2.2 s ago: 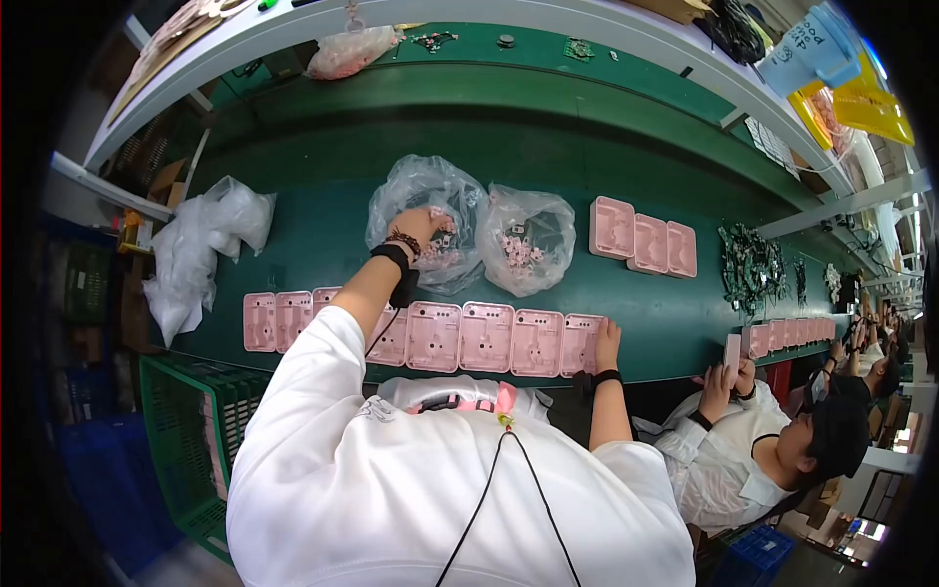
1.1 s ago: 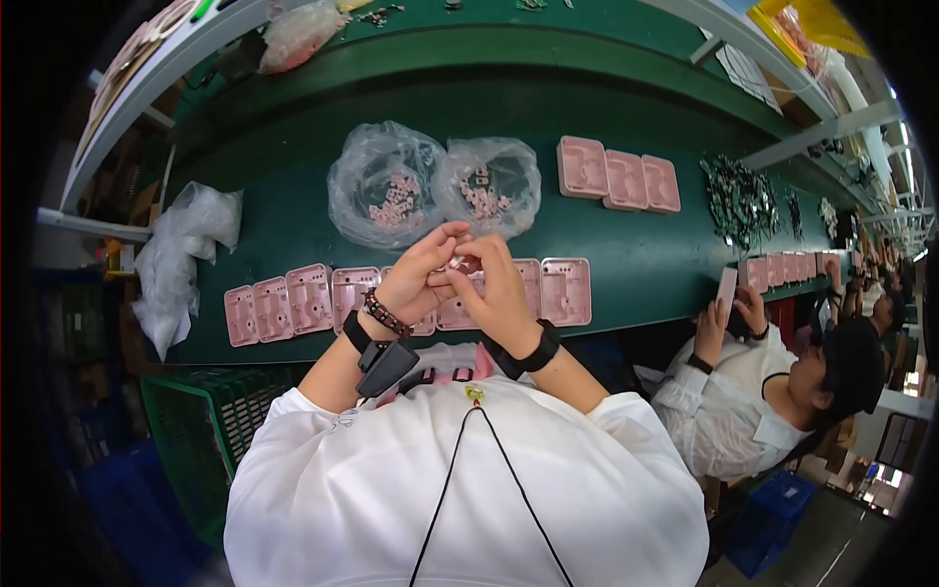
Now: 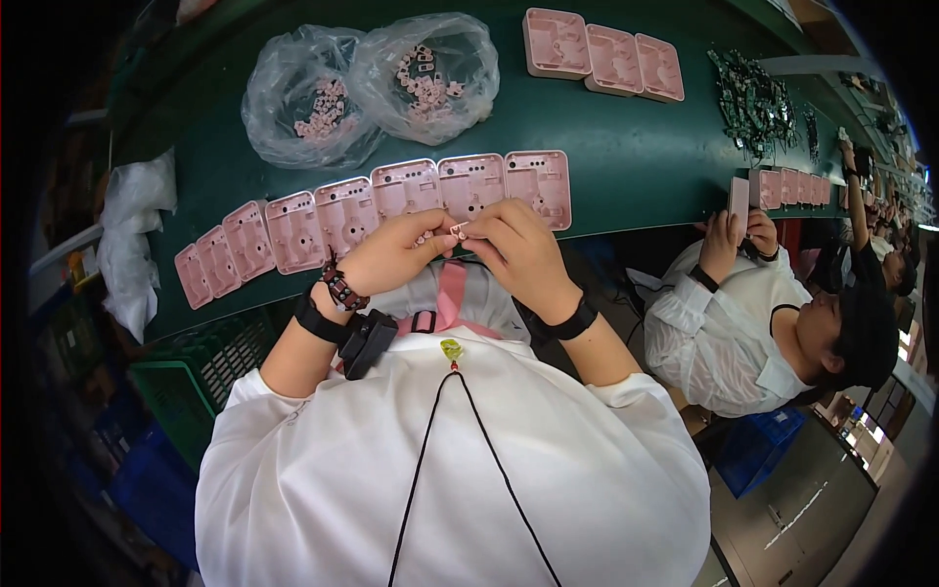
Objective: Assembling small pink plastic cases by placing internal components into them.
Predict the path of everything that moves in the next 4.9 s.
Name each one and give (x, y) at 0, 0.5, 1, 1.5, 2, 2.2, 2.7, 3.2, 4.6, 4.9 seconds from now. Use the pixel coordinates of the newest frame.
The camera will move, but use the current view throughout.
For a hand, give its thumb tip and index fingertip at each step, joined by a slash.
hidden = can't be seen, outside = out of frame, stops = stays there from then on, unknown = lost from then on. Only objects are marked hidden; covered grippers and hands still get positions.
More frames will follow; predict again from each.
handful of small pink plastic buttons: (452, 232) (410, 226) (382, 240) (400, 245) (393, 259) (422, 247) (420, 248) (357, 267) (350, 248) (350, 254)
left hand: (453, 240)/(459, 236) (433, 225)/(438, 223) (401, 234)/(407, 230) (382, 198)/(428, 227) (395, 208)/(421, 245) (416, 232)/(426, 250) (413, 248)/(419, 251) (362, 251)/(368, 230) (360, 257)/(372, 217) (354, 267)/(369, 218)
right hand: (472, 241)/(473, 226) (546, 185)/(550, 181) (550, 166)/(551, 165) (483, 219)/(469, 202) (432, 227)/(436, 214) (437, 251)/(434, 242) (440, 251)/(433, 236) (492, 171)/(489, 167) (443, 191)/(429, 172) (365, 258)/(342, 241)

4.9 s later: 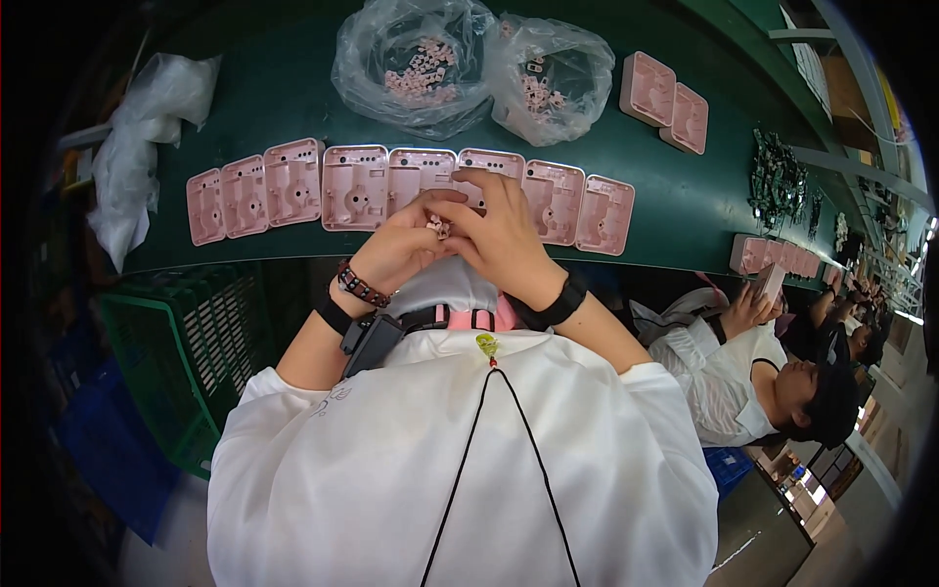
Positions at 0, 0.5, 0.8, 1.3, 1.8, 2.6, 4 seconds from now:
handful of small pink plastic buttons: (439, 227) (452, 226) (455, 217) (474, 221) (464, 239) (392, 193) (434, 246)
left hand: (441, 243)/(463, 196) (453, 227)/(465, 211) (456, 217)/(467, 220) (463, 222)/(464, 250) (469, 245)/(459, 250) (405, 193)/(396, 186) (427, 248)/(415, 239)
right hand: (453, 236)/(439, 212) (468, 228)/(459, 208) (470, 224)/(472, 206) (483, 217)/(485, 204) (480, 247)/(479, 237) (515, 168)/(514, 162) (446, 253)/(444, 241)

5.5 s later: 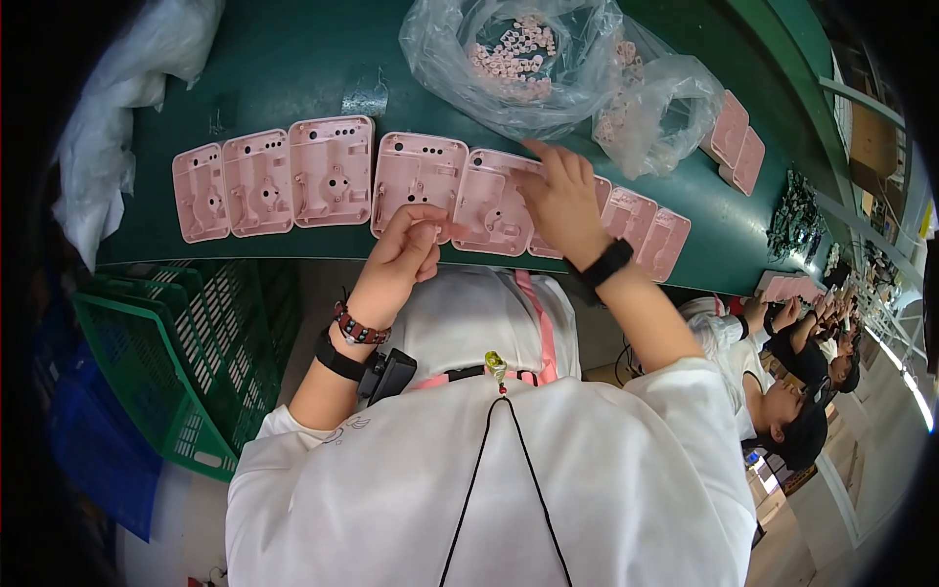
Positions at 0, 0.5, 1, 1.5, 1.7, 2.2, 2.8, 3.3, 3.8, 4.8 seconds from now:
handful of small pink plastic buttons: (439, 235) (454, 246) (434, 266) (325, 210) (312, 216) (354, 222) (427, 233) (421, 258) (389, 244) (442, 236)
left hand: (437, 231)/(443, 214) (455, 249)/(455, 235) (427, 264)/(427, 256) (337, 213)/(332, 193) (325, 221)/(323, 200) (362, 232)/(352, 201) (433, 245)/(429, 221) (428, 266)/(416, 246) (393, 256)/(376, 226) (427, 231)/(433, 217)
right hand: (531, 188)/(525, 174) (471, 249)/(474, 234) (446, 266)/(445, 260) (452, 148)/(451, 144) (442, 150)/(442, 146) (455, 156)/(446, 143) (442, 166)/(445, 143) (441, 173)/(436, 147) (414, 245)/(395, 232) (449, 247)/(453, 238)

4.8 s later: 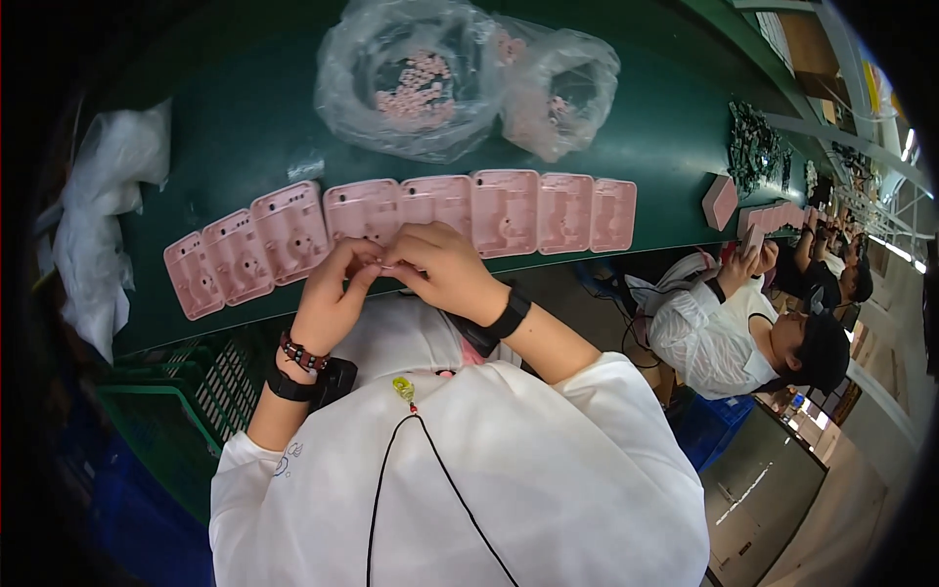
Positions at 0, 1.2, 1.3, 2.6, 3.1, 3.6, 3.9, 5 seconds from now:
handful of small pink plastic buttons: hidden hidden hidden hidden (391, 87) (389, 85) (408, 102) (248, 294)
left hand: (371, 263)/(374, 250) (566, 233)/(576, 218) (556, 225)/(566, 211) (445, 92)/(436, 83) (398, 83)/(382, 91) (384, 80)/(390, 81) (402, 85)/(408, 85) (242, 286)/(250, 293)
right hand: (393, 271)/(393, 263) (617, 180)/(608, 179) (626, 181)/(617, 179) (585, 256)/(575, 257) (572, 255)/(562, 255) (569, 252)/(557, 251) (548, 231)/(540, 225) (251, 294)/(250, 285)

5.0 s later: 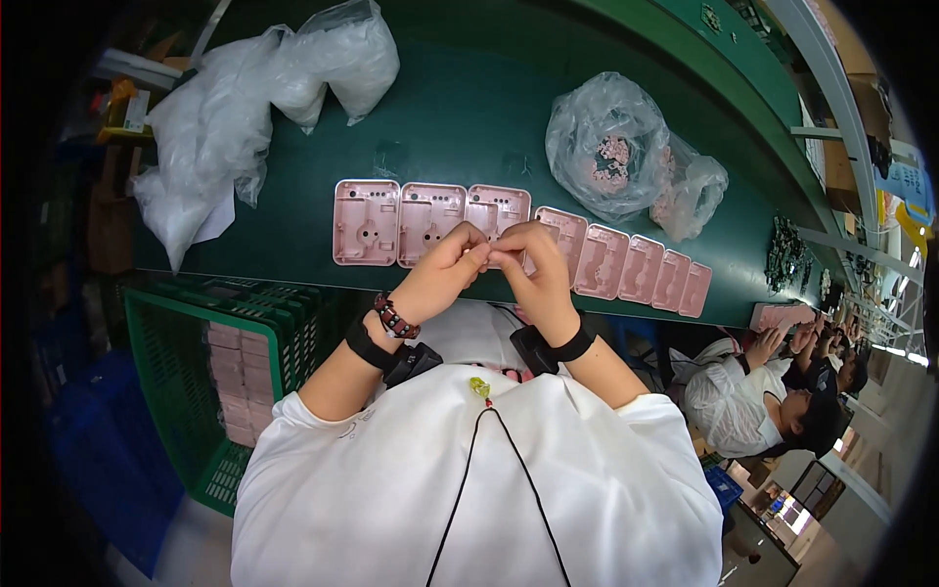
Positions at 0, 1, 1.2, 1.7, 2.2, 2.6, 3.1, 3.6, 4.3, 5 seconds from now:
handful of small pink plastic buttons: (489, 255) (427, 230) (437, 228) (447, 239) (439, 246) (375, 247) (375, 245) (388, 247) (377, 242) (373, 239)
left hand: (486, 246)/(484, 256) (432, 231)/(436, 225) (442, 231)/(445, 223) (441, 228)/(456, 251) (435, 236)/(450, 258) (386, 251)/(389, 228) (382, 248)/(380, 229) (393, 253)/(390, 238) (375, 246)/(384, 236) (373, 250)/(373, 243)
right hand: (494, 256)/(500, 248) (509, 205)/(509, 202) (509, 205)/(509, 201) (463, 246)/(460, 232) (453, 249)/(451, 239) (447, 197)/(447, 194) (452, 196)/(449, 192) (444, 197)/(441, 195) (386, 245)/(384, 235) (383, 241)/(385, 234)

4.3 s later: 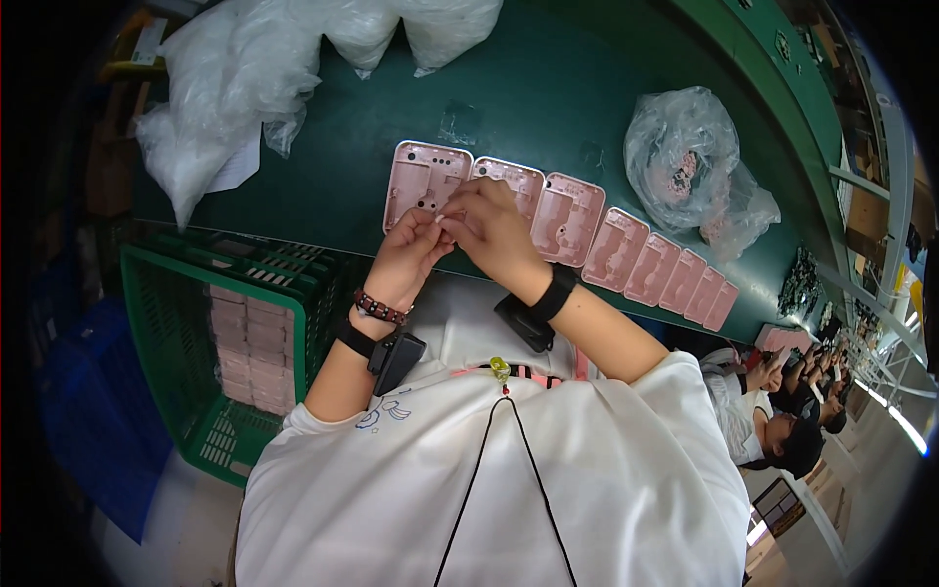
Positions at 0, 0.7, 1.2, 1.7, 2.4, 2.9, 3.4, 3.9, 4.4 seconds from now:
smaller clear bag of pink parts: (741, 216) (741, 216) (741, 216) (741, 216) (718, 208) (709, 196) (718, 199) (735, 204) (730, 205)
left hand: (435, 222)/(444, 212) (428, 224)/(427, 215) (399, 219)/(393, 189) (400, 225)/(399, 194) (554, 243)/(567, 222) (673, 300)/(680, 292) (680, 307)/(683, 302) (716, 262)/(732, 244) (708, 231)/(710, 218)
right hand: (450, 224)/(450, 214) (445, 218)/(448, 211) (449, 161)/(453, 159) (510, 198)/(503, 184) (710, 210)/(710, 199) (682, 198)/(681, 191) (701, 193)/(700, 190) (679, 197)/(679, 186) (715, 177)/(711, 171)

